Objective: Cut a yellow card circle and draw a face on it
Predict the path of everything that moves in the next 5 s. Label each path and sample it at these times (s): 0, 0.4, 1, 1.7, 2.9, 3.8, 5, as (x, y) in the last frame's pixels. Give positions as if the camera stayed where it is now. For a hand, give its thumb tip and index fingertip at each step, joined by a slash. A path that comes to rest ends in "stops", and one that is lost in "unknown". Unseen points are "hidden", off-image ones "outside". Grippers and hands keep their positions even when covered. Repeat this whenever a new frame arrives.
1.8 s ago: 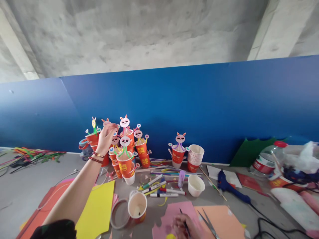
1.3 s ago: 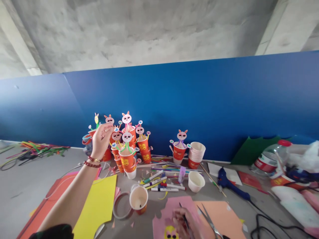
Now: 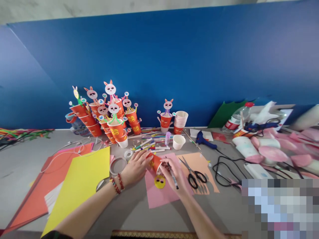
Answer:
red paper cup with white inside: (155, 163) (155, 159) (141, 159) (136, 157) stops
black and white pen: (173, 177) (177, 176) (172, 176) (171, 184) (174, 182) (180, 180) (175, 177)
left hand: (144, 168)/(154, 156) (151, 165)/(154, 153) (142, 168)/(136, 151) (138, 164)/(130, 148) (161, 188)/(165, 174) (159, 185)/(159, 174) (159, 184)/(159, 174)
right hand: (162, 166)/(161, 162) (166, 164)/(165, 160) (160, 166)/(160, 164) (161, 180)/(158, 173) (170, 181)/(162, 169) (169, 171)/(166, 165) (165, 177)/(166, 182)

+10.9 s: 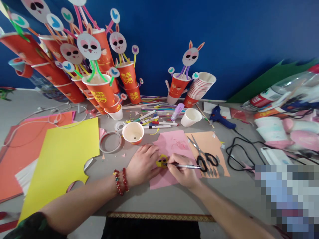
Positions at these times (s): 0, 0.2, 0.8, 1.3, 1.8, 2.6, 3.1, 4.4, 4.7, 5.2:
black and white pen: (183, 166) (183, 165) (182, 166) (183, 166) (184, 165) (189, 159) (199, 156) (186, 166) stops
right hand: (170, 163)/(172, 169) (170, 163)/(172, 169) (170, 163)/(173, 169) (171, 163)/(174, 170) (172, 162)/(175, 169) (177, 156)/(177, 160) (185, 151)/(185, 151) (173, 163)/(175, 169) stops

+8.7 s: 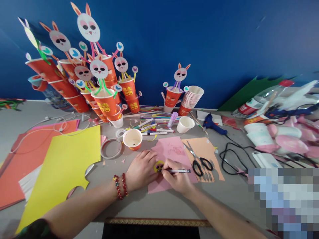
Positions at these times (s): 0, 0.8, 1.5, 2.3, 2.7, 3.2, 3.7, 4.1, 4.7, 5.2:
yellow card circle with a face: (159, 167) (160, 167) (161, 168) (163, 171) (163, 171) (166, 171) (164, 172) (163, 170) (159, 170) (169, 154)
black and white pen: (176, 171) (182, 166) (185, 167) (186, 171) (188, 169) (205, 166) (200, 162) (198, 157) (194, 150) (194, 150)
left hand: (157, 170)/(160, 163) (159, 172)/(160, 162) (161, 173)/(163, 162) (156, 165)/(162, 159) (164, 180)/(168, 162) (159, 175)/(172, 167) (161, 177)/(170, 165) (161, 177)/(170, 165) (159, 171)/(165, 151) (159, 170)/(159, 144)
right hand: (165, 170)/(167, 175) (170, 164)/(170, 170) (171, 158)/(166, 156) (171, 159)/(167, 155) (171, 157)/(168, 154) (190, 152)/(180, 145) (188, 150)/(181, 147) (190, 150)/(181, 144) (169, 170)/(167, 171) (175, 156)/(176, 160)

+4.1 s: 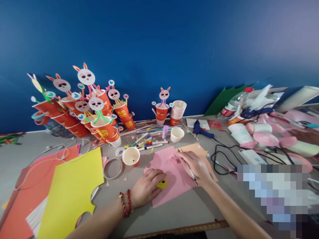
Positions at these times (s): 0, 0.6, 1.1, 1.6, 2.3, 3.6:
yellow card circle with a face: (161, 183) (158, 183) (164, 167) (163, 178) (144, 177) (140, 171)
left hand: (161, 189)/(167, 176) (159, 184)/(161, 164) (158, 183)/(154, 159) (160, 184)/(161, 170) (155, 201)/(159, 179) (162, 203)/(165, 180)
right hand: (183, 159)/(175, 154) (167, 181)/(166, 182) (169, 168)/(172, 171) (165, 177)/(166, 178) (192, 168)/(191, 164) unknown

